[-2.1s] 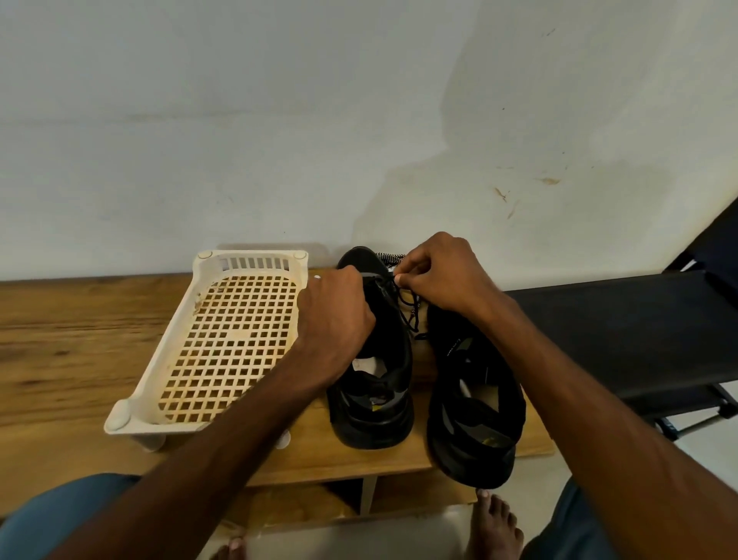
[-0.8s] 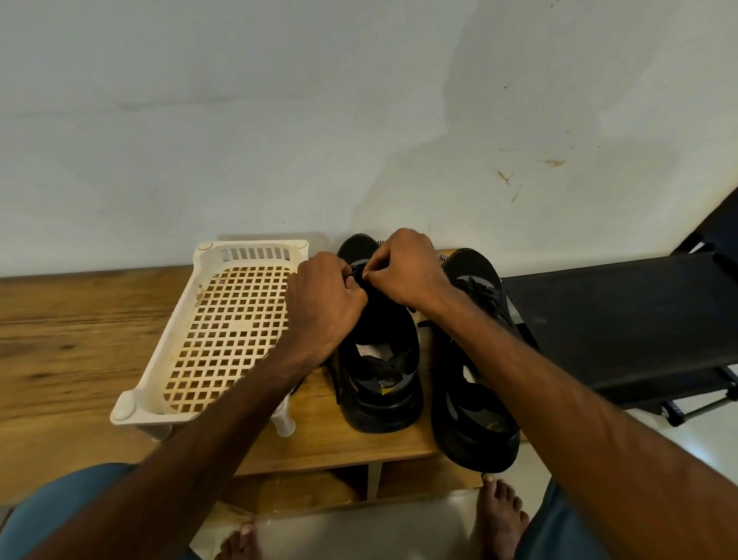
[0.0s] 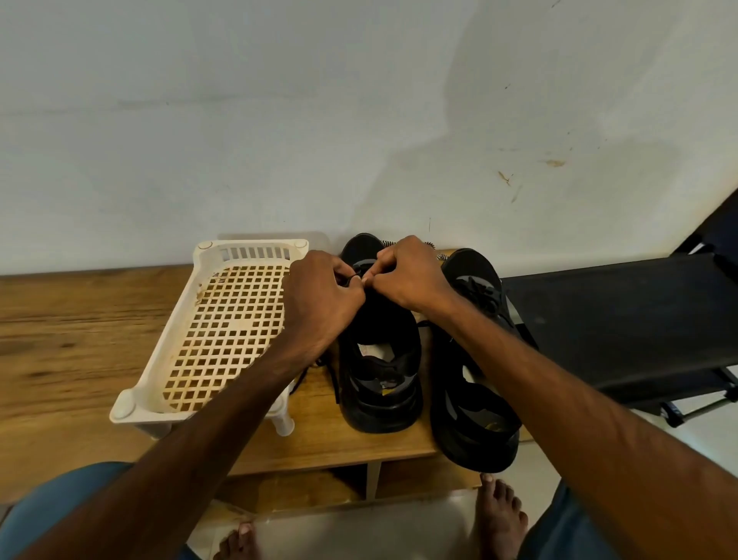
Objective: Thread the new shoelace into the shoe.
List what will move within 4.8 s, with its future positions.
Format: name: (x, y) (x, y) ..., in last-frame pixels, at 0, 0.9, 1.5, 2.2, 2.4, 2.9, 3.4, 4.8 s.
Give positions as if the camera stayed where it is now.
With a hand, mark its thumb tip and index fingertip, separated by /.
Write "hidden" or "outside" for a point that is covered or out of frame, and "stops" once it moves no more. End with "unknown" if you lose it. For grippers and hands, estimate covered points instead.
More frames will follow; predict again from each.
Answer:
black shoelace: (359, 277) (317, 245) (333, 246) (314, 227) (316, 290) (343, 285) (341, 289) (372, 245)
left hand: (358, 271)/(355, 267) (276, 227)/(286, 221) (312, 223)/(318, 229) (280, 190)/(283, 191) (304, 209)/(323, 238) (349, 271)/(343, 279) (342, 281)/(338, 280) (369, 232)/(370, 223)
right hand: (372, 277)/(367, 277) (373, 275)/(370, 273) (381, 297)/(401, 252) (390, 292)/(406, 263) (392, 293)/(407, 271) (392, 293)/(405, 276) (391, 293)/(406, 276) (381, 235)/(371, 262)

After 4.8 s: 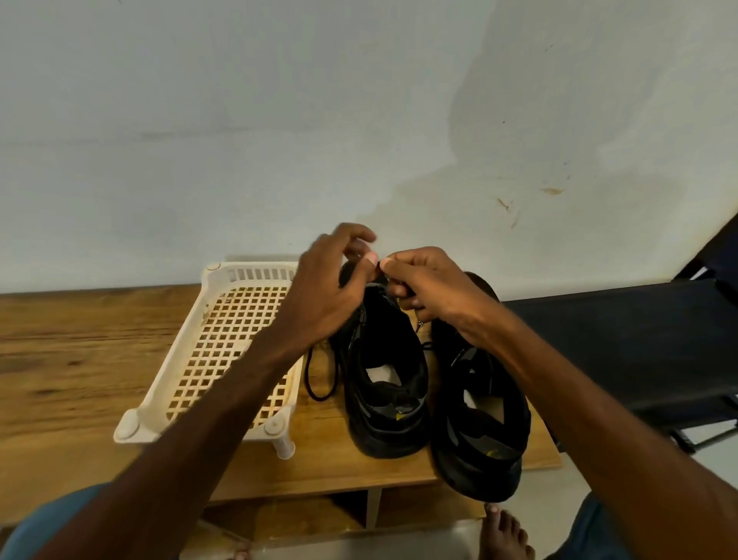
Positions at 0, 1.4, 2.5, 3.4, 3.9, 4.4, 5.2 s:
black shoelace: (375, 270) (362, 286) (383, 301) (399, 271) (348, 266) (376, 285) (402, 261)
left hand: (372, 257)/(374, 248) (358, 271)/(362, 269) (376, 307)/(379, 306) (376, 309)/(377, 301) (309, 220)/(313, 235) (341, 279)/(345, 281) (373, 296)/(376, 279)
right hand: (384, 260)/(373, 286) (377, 282)/(393, 283) (390, 299)/(386, 292) (419, 247)/(408, 261) (407, 312)/(403, 313) (448, 203)/(443, 219) (425, 224)/(421, 234)

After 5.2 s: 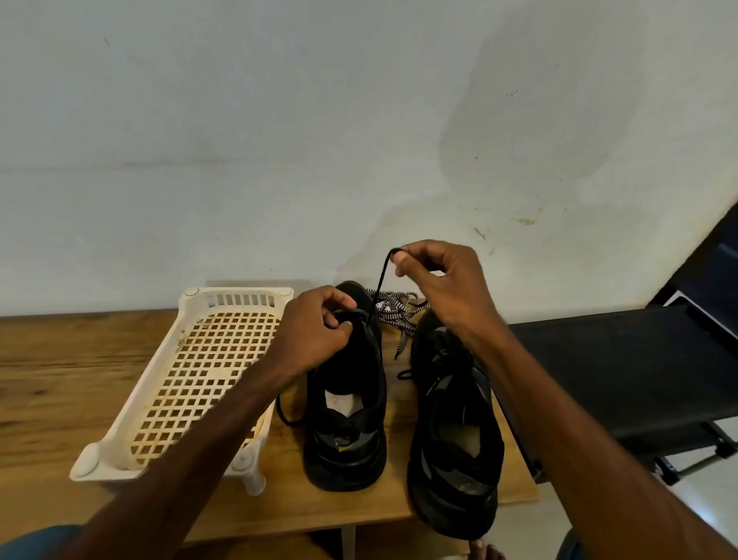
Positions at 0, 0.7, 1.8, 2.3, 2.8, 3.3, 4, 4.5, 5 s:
black shoelace: (378, 289) (383, 305) (384, 297) (383, 311) (355, 307) (374, 323) (343, 328) stops
left hand: (350, 323)/(353, 306) (363, 297)/(362, 287) (381, 297)/(377, 290) (343, 289)/(346, 292) (349, 286)/(350, 300) (346, 331)/(336, 319) (340, 333)/(332, 322) (338, 332)/(335, 319) (343, 336)/(337, 321)
right hand: (399, 254)/(395, 264) (398, 269)/(393, 273) (388, 280)/(388, 283) (399, 281)/(407, 306) (354, 303)/(352, 297) (361, 302)/(360, 300) (357, 334)/(350, 336) stops

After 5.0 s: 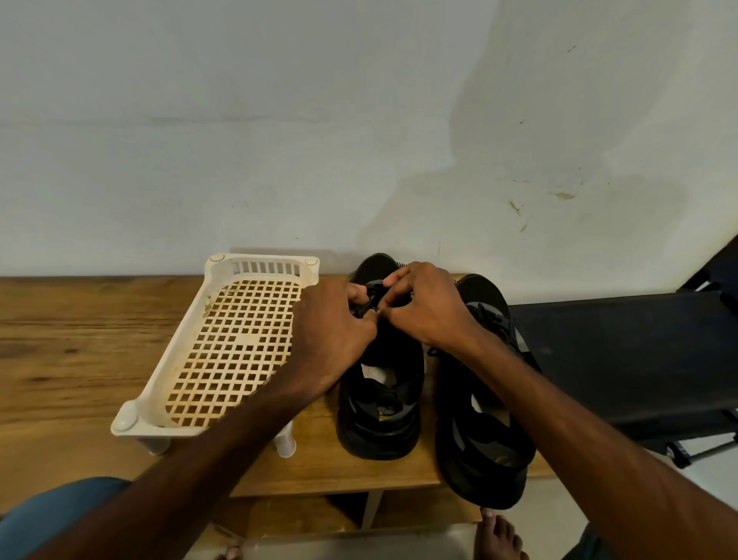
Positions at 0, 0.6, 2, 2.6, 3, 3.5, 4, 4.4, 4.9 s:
black shoelace: (374, 304) (374, 303) (356, 270) (307, 284) (357, 311) (345, 309) (357, 259) (349, 235) (369, 285)
left hand: (374, 307)/(367, 291) (379, 302)/(373, 291) (340, 247)/(352, 258) (268, 208)/(260, 205) (362, 306)/(362, 309) (349, 310)/(355, 302) (344, 230)/(365, 240) (317, 220)/(321, 221) (347, 247)/(348, 243)
right hand: (389, 309)/(379, 307) (385, 307)/(379, 306) (382, 293)/(404, 276) (398, 316)/(408, 281) (397, 315)/(406, 284) (394, 313)/(404, 286) (385, 267)/(384, 269) (394, 236)/(376, 263) (402, 284)/(390, 277)

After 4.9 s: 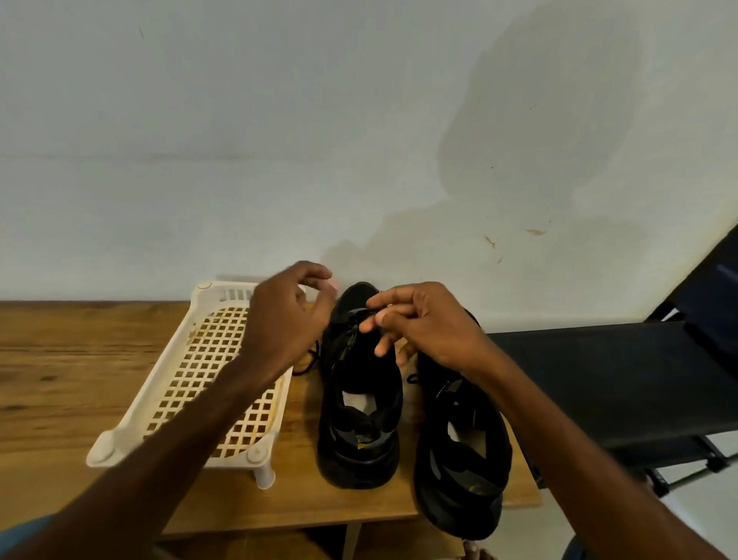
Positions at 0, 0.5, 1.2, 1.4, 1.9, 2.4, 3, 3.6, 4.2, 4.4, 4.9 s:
black shoelace: (352, 315) (373, 312) (364, 312) (372, 312) (359, 326) (374, 333) (376, 334) (382, 325) (337, 295) (323, 298) (362, 315)
left hand: (331, 278)/(332, 274) (348, 297)/(354, 307) (351, 291)/(358, 282) (369, 309)/(375, 300) (360, 322)/(360, 318) (370, 337)/(374, 331) (373, 333)/(376, 329) (379, 326)/(377, 322) (315, 264)/(318, 261) (290, 255)/(287, 263) (342, 303)/(341, 301)
right hand: (382, 315)/(371, 307) (407, 310)/(392, 306) (383, 313)/(382, 312) (378, 309)/(380, 308) (375, 337)/(381, 326) (381, 334)/(382, 330) (380, 329)/(382, 332) (396, 325)/(394, 338) (413, 299)/(409, 304) (396, 332)/(391, 333) (405, 313)/(398, 316)

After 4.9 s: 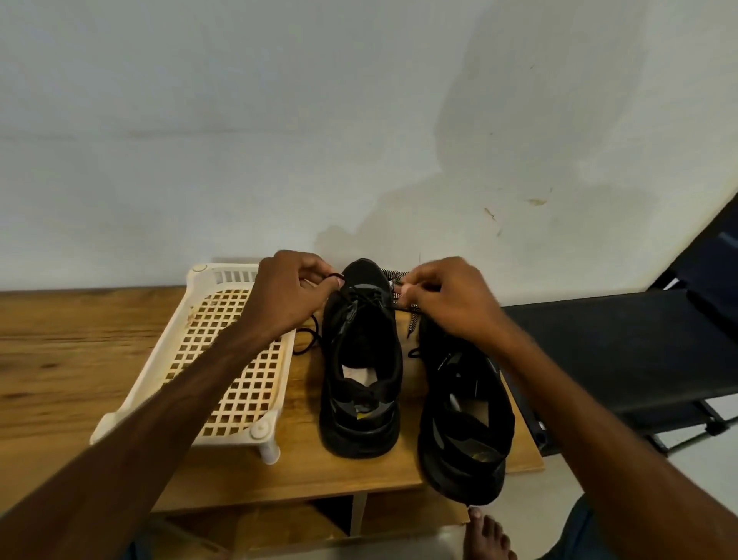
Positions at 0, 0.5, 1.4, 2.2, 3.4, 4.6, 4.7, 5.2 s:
black shoelace: (360, 291) (399, 273) (405, 291) (394, 286) (386, 300) (354, 308) stops
left hand: (340, 279)/(338, 278) (360, 298)/(366, 286) (398, 285)/(395, 280) (368, 276)/(374, 283) (363, 311)/(356, 302) (354, 306)/(351, 301) (356, 307)/(352, 300) (347, 301)/(347, 305)
right hand: (403, 287)/(397, 291) (427, 240)/(418, 249) (408, 278)/(403, 267) (404, 264)/(401, 278) (391, 292)/(389, 282) (366, 314)/(362, 314) (362, 313)/(360, 311) (352, 313)/(361, 312)

